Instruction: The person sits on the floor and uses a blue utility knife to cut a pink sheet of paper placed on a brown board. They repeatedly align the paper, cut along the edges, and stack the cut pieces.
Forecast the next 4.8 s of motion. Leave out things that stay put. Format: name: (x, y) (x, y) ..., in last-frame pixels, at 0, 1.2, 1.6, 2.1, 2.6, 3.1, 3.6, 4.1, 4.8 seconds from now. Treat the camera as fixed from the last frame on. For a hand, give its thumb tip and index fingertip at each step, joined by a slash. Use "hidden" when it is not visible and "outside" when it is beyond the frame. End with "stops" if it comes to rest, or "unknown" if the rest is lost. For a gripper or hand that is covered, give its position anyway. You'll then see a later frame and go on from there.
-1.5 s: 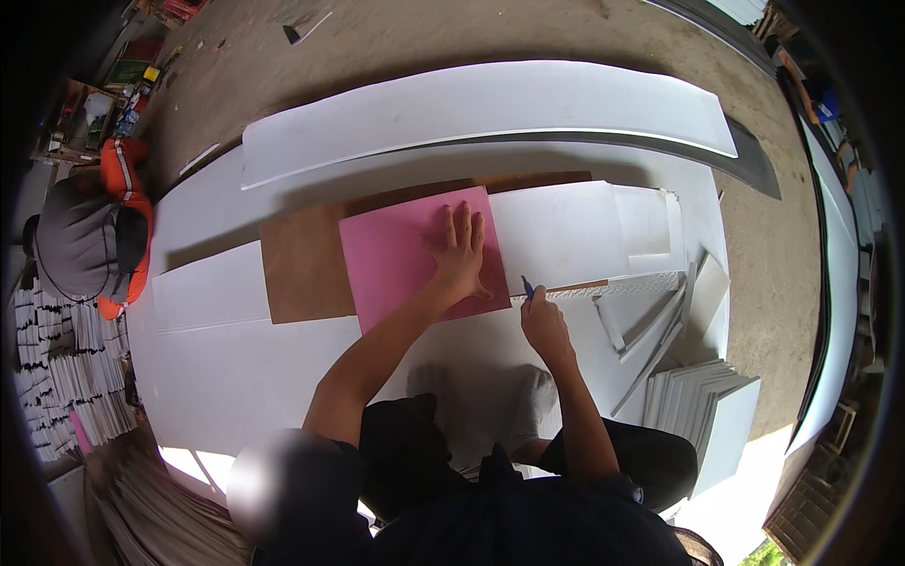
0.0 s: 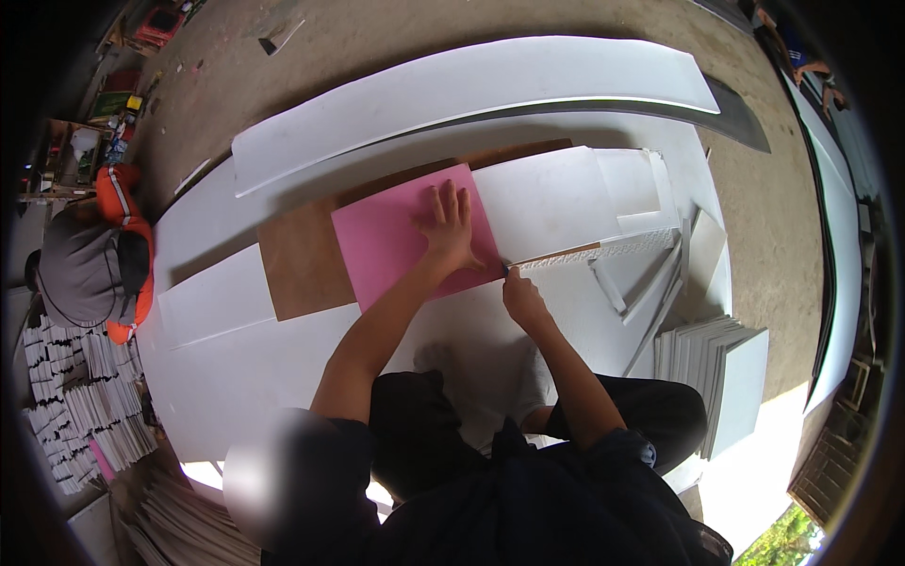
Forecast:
blue utility knife: (508, 270) (504, 273) (505, 268) (509, 276) (504, 259) (505, 258) (504, 257) (509, 275) (517, 248)
right hand: (511, 285)/(515, 273) (501, 284)/(512, 270) (504, 279)/(510, 274) (506, 282)/(513, 284) (508, 273)/(512, 269) (508, 272)/(513, 265) (505, 274)/(510, 268) (507, 285)/(515, 282) (505, 254)/(518, 249)

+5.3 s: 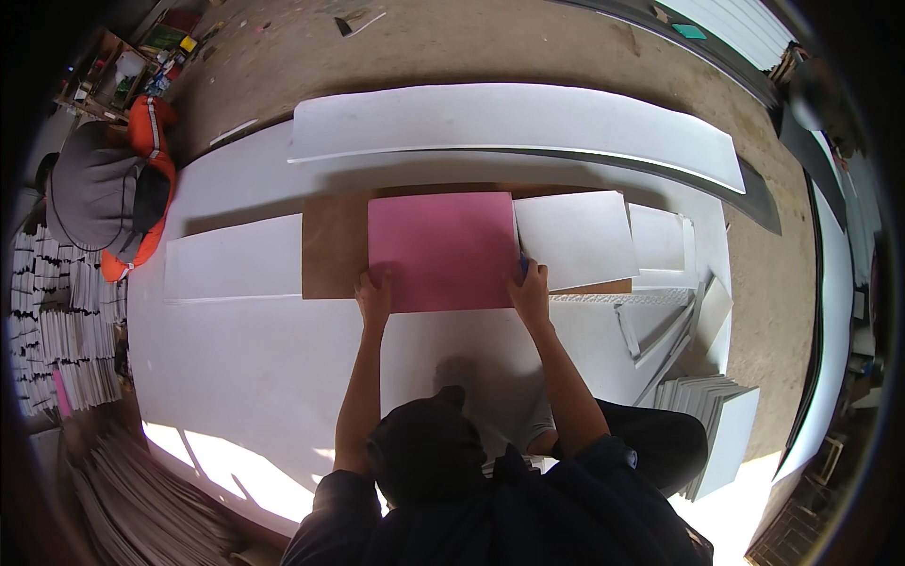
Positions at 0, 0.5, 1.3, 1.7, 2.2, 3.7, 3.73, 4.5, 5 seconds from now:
blue utility knife: (525, 266) (515, 216) (515, 222) (612, 226) (632, 274) (523, 258) (521, 255) (612, 245) (740, 286)
pink sheet: (443, 252) (438, 255) (437, 255) (440, 252) (429, 249) (415, 242) (419, 240) (543, 210) (658, 230)
white foam offcut: (574, 241) (574, 241) (574, 241) (570, 245) (564, 241) (705, 327) stops
stack of white foam sheets: hidden hidden hidden hidden hidden (498, 244) (498, 244) (467, 181) (504, 216)
left hand: (391, 273)/(370, 268) (477, 250)/(468, 206) (490, 258)/(487, 209) (511, 263)/(504, 228) (554, 271)/(516, 237) (360, 271)/(345, 258) (360, 274)/(343, 261) (483, 233)/(464, 222) (438, 196)/(436, 177)
right hand: (510, 270)/(526, 260) (516, 225)/(523, 228) (513, 238)/(520, 231) (603, 235)/(612, 235) (620, 274)/(631, 279) (518, 253)/(526, 253) (509, 251)/(520, 249) (594, 227)/(602, 234) (723, 268)/(733, 275)

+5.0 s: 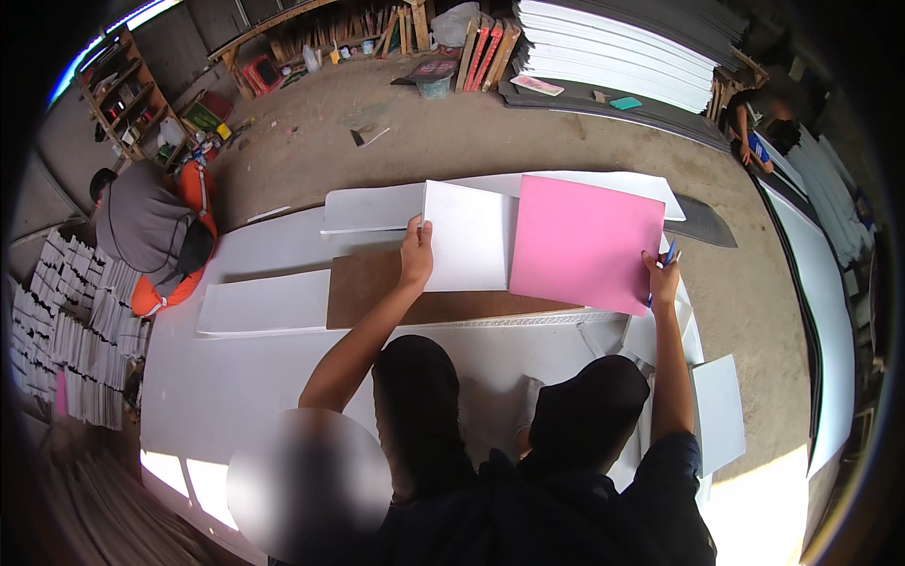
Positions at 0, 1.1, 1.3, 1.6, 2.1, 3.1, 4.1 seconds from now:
blue utility knife: (666, 263) (685, 307) (685, 308) (701, 288) (577, 278) (567, 270) (527, 342)
pink sheet: (587, 243) (629, 277) (630, 277) (632, 250) (515, 306) (500, 307) (461, 312)
stack of white foam sheets: (470, 238) (470, 288) (469, 285) (481, 270) (478, 267) (493, 261) (496, 281)
left hand: (429, 224)/(428, 218) (481, 274)/(473, 233) (484, 265)/(476, 229) (446, 229)/(440, 236) (442, 276)/(438, 275) (459, 287)/(442, 270) (451, 266)/(453, 244)
right hand: (645, 253)/(658, 259) (672, 293)/(678, 309) (675, 294)/(679, 309) (688, 276)/(691, 291) (566, 283)/(574, 287) (549, 277)/(559, 274) (512, 325)/(524, 331)

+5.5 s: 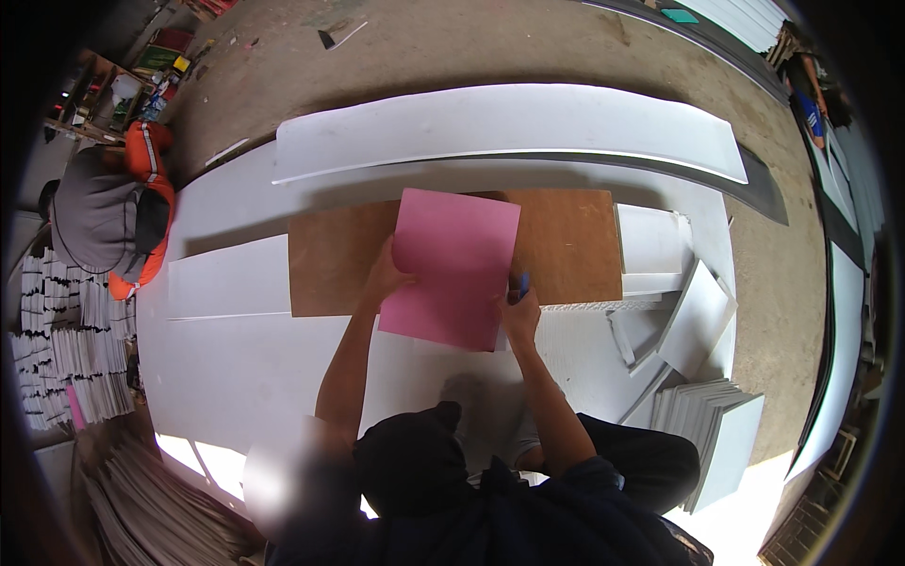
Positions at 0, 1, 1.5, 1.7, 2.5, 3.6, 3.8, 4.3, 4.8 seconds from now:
blue utility knife: (522, 287) (548, 254) (541, 266) (542, 267) (569, 282) (551, 316) (548, 321) (538, 336) (537, 341)
pink sheet: (450, 269) (474, 232) (468, 251) (465, 251) (471, 252) (477, 248) (473, 248) stops
left hand: (418, 276)/(399, 232) (432, 227)/(425, 200) (427, 256)/(416, 231) (421, 253)/(413, 230) (439, 252)/(417, 214) (503, 228)/(507, 194) (506, 214)/(495, 164) stops
right hand: (494, 295)/(514, 293) (524, 260)/(541, 256) (521, 272)/(537, 269) (521, 271)/(533, 268) (549, 275)/(559, 274) (532, 307)/(540, 314) (528, 308)/(535, 314) (525, 316)/(532, 324) (525, 320)/(532, 328)

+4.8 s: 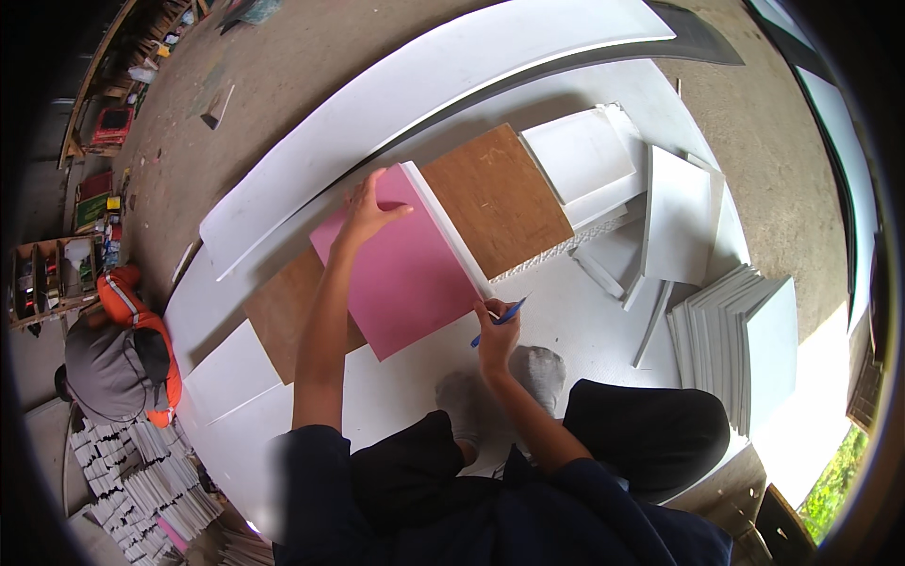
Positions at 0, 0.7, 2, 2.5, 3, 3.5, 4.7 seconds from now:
blue utility knife: (502, 318) (506, 315) (519, 272) (423, 172) (426, 171) (421, 168) (416, 169)
stack of white foam sheets: (451, 231) (446, 230) (398, 247) stops
left hand: (410, 212)/(381, 169) (413, 207)/(384, 169) (447, 273)/(407, 193) (449, 270)/(410, 195) stops
right hand: (479, 302)/(492, 306) (482, 300)/(495, 301) (501, 268)/(515, 269) (423, 185)/(434, 180) (427, 177)/(437, 180) (416, 185)/(430, 174) (417, 175)/(429, 170)

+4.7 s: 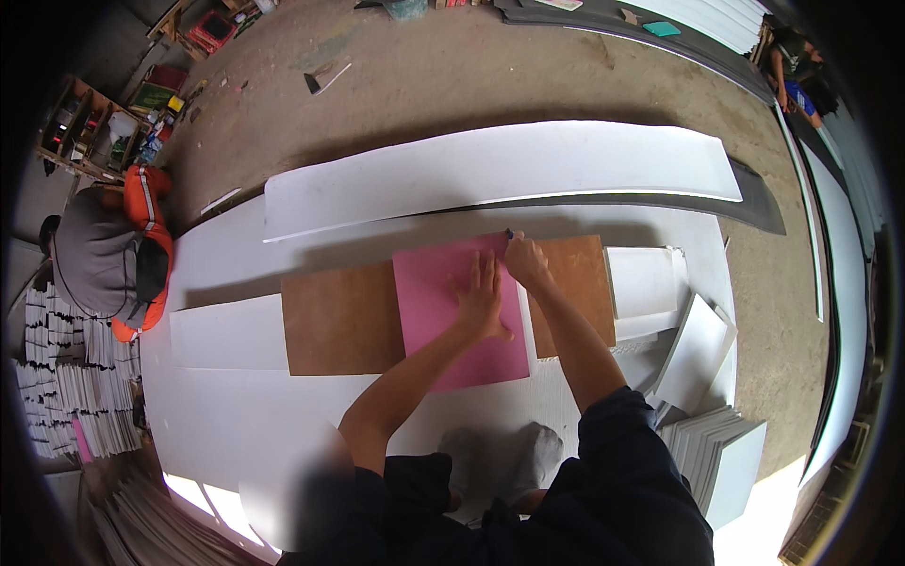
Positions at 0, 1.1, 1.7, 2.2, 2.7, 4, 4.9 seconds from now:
blue utility knife: (511, 238) (537, 303) (512, 237) (529, 315) (547, 369) (529, 283) (540, 374)
right hand: (511, 243)/(519, 243) (534, 308)/(544, 299) (510, 247)/(518, 243) (527, 302)/(526, 311) (540, 349)/(542, 354) (520, 277)/(520, 280) (534, 357)/(541, 354)

